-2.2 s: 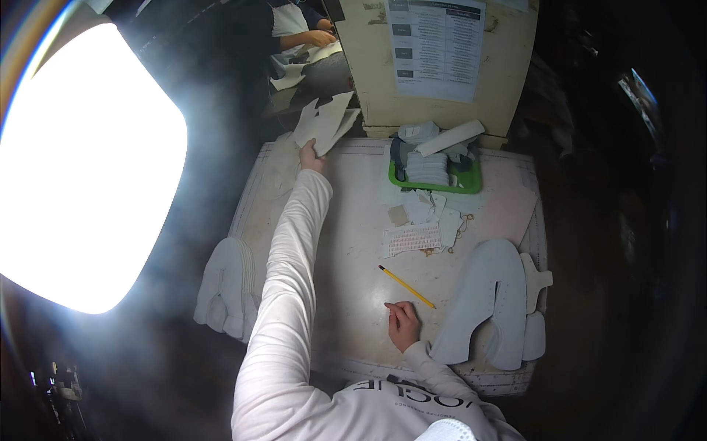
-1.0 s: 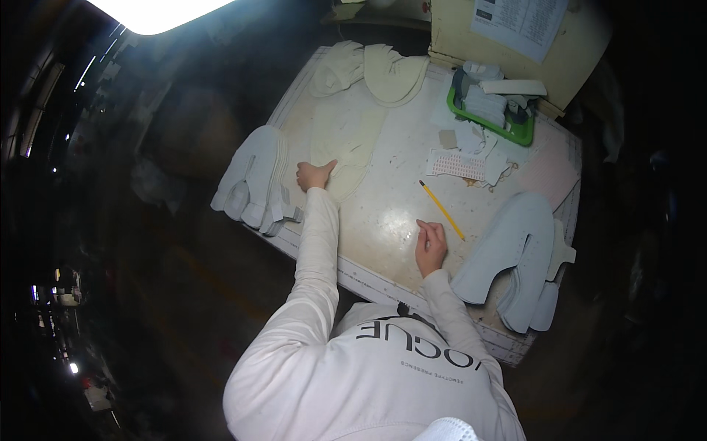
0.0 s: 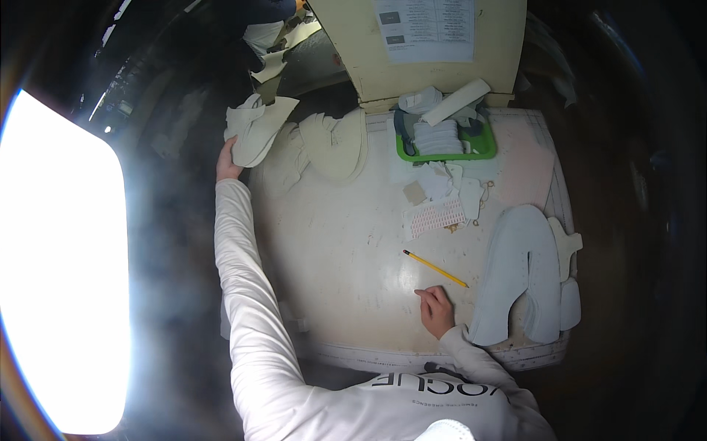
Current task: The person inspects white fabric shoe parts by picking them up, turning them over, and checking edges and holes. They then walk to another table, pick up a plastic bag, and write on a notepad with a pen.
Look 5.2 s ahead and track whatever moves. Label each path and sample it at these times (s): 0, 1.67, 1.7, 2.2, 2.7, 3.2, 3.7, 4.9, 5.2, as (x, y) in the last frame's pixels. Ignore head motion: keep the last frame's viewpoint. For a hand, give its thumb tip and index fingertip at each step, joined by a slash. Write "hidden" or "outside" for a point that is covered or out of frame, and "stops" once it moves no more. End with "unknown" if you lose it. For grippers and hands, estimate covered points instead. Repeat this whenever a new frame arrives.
left hand: (237, 138)/(242, 134) (532, 348)/(537, 344) (541, 366)/(546, 363) (484, 355)/(482, 347) (591, 373)/(588, 368) (612, 373)/(609, 369) (638, 366)/(635, 363) unknown
right hand: (425, 301)/(419, 294) (471, 379)/(472, 368) (488, 388)/(491, 377) outside/(539, 440) outside (584, 435)/(580, 437) unknown

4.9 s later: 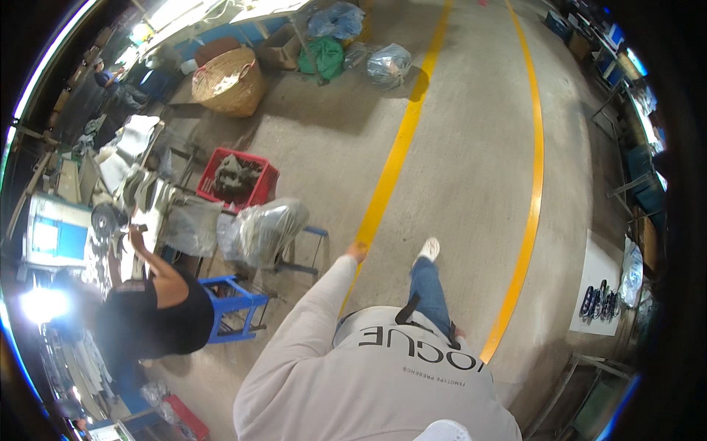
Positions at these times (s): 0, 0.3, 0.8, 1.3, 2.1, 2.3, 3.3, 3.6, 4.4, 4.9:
left hand: (364, 248)/(363, 247) (386, 193)/(385, 196) (398, 162)/(397, 171) (407, 55)/(407, 58) (410, 28)/(409, 32) (416, 22)/(418, 35) (421, 20)/(420, 30) (421, 21)/(421, 29) (418, 22)/(416, 30) (417, 23)/(412, 29)
right hand: (448, 325)/(448, 327) (480, 262)/(483, 267) (498, 124)/(494, 123) (500, 97)/(500, 99) (443, 22)/(441, 23) (428, 14)/(427, 15) (391, 51)/(387, 58) (399, 58)/(397, 67) (373, 59)/(366, 56) (370, 52)/(370, 52)

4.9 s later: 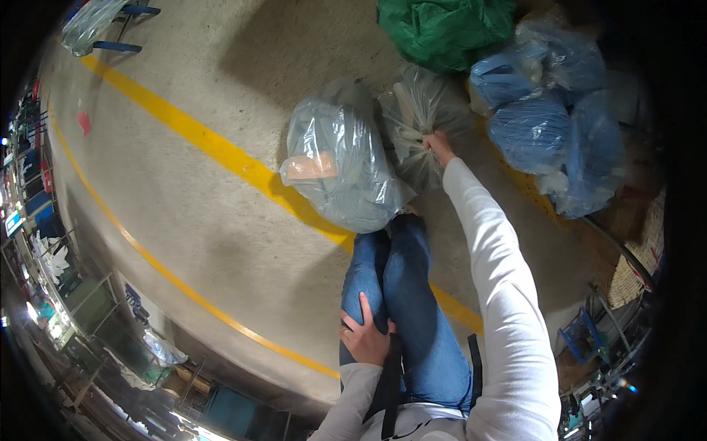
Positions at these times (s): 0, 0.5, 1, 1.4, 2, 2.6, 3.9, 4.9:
knotted clear plastic bag of pale parts: (425, 123) (416, 145) (394, 224) (318, 213) (322, 199) (335, 189) (328, 194) (333, 189)
brown paper tag: hidden hidden hidden hidden hidden hidden (363, 275) (383, 245)
left hand: (388, 321)/(362, 295) (402, 331)/(377, 309) (381, 270)/(351, 250) (343, 267)/(332, 256) (366, 270)/(356, 257) (371, 276)/(363, 259) (335, 260)/(354, 254) (383, 270)/(376, 257)
right hand: (424, 140)/(426, 140) (451, 176)/(459, 181) (429, 374)/(449, 370) (402, 249)/(420, 245) (339, 255)/(335, 252) (370, 249)/(359, 246) (368, 249)/(358, 255) (378, 226)/(375, 233)

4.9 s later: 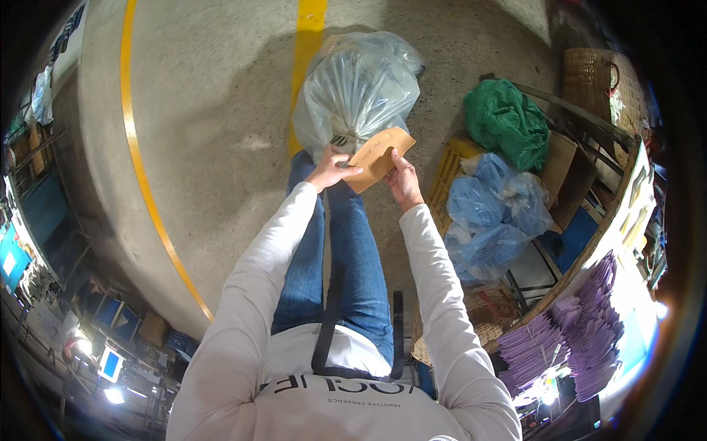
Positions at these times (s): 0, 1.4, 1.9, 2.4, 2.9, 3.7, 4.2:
knotted clear plastic bag of pale parts: (356, 97) (391, 134) (420, 154) (420, 154) hidden hidden hidden
left hand: (362, 171)/(353, 160) (414, 220)/(426, 212) (214, 247)/(209, 240) (132, 138)/(133, 143) unknown
right hand: (397, 149)/(383, 149) (406, 175)/(410, 172) (420, 225)/(421, 222) (289, 27)/(292, 31) outside unknown

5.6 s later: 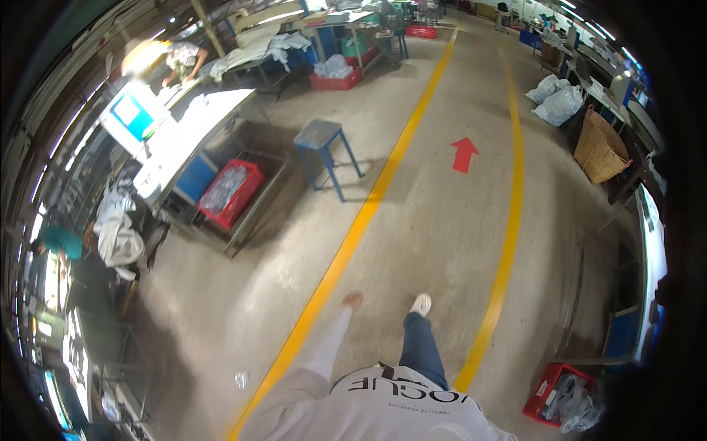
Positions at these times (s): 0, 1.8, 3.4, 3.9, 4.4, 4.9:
right hand: (440, 369)/(439, 371) (438, 63)/(437, 66) (364, 19)/(362, 17) stops

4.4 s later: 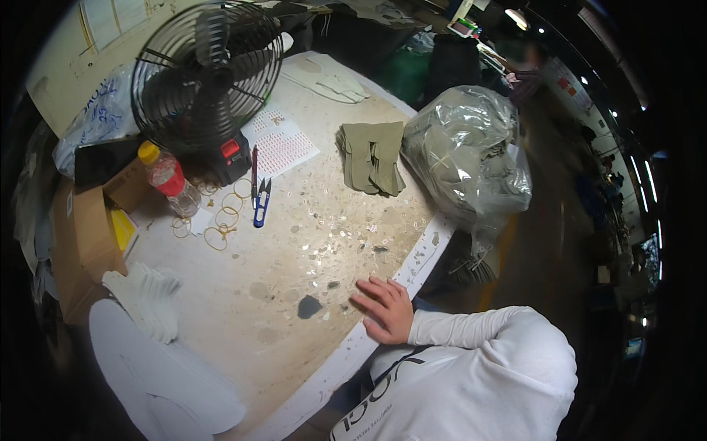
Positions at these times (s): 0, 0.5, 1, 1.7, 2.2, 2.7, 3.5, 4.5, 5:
white sheet with red stickers: (278, 143) (278, 143) (278, 143) (265, 143) (296, 118) (290, 237) (302, 255) (291, 236) (292, 232)
dark red pen: (254, 174) (254, 174) (254, 174) (254, 174) (254, 174) (254, 174) (316, 154) (342, 161) (342, 162)
left hand: (189, 416)/(185, 414) outside (200, 387)/(185, 396) (223, 167)/(203, 159) (206, 141)/(190, 136) (222, 206)/(217, 200) (295, 267)/(288, 244) (342, 276)/(341, 268) (345, 276)/(339, 272)
right hand: (369, 322)/(354, 297) (372, 341)/(359, 340) (383, 274)/(368, 258) (289, 143)/(293, 124) (311, 93)/(310, 73) (289, 308)/(269, 298) (313, 136)/(290, 142) (323, 147)/(306, 182) (317, 155)/(305, 169)

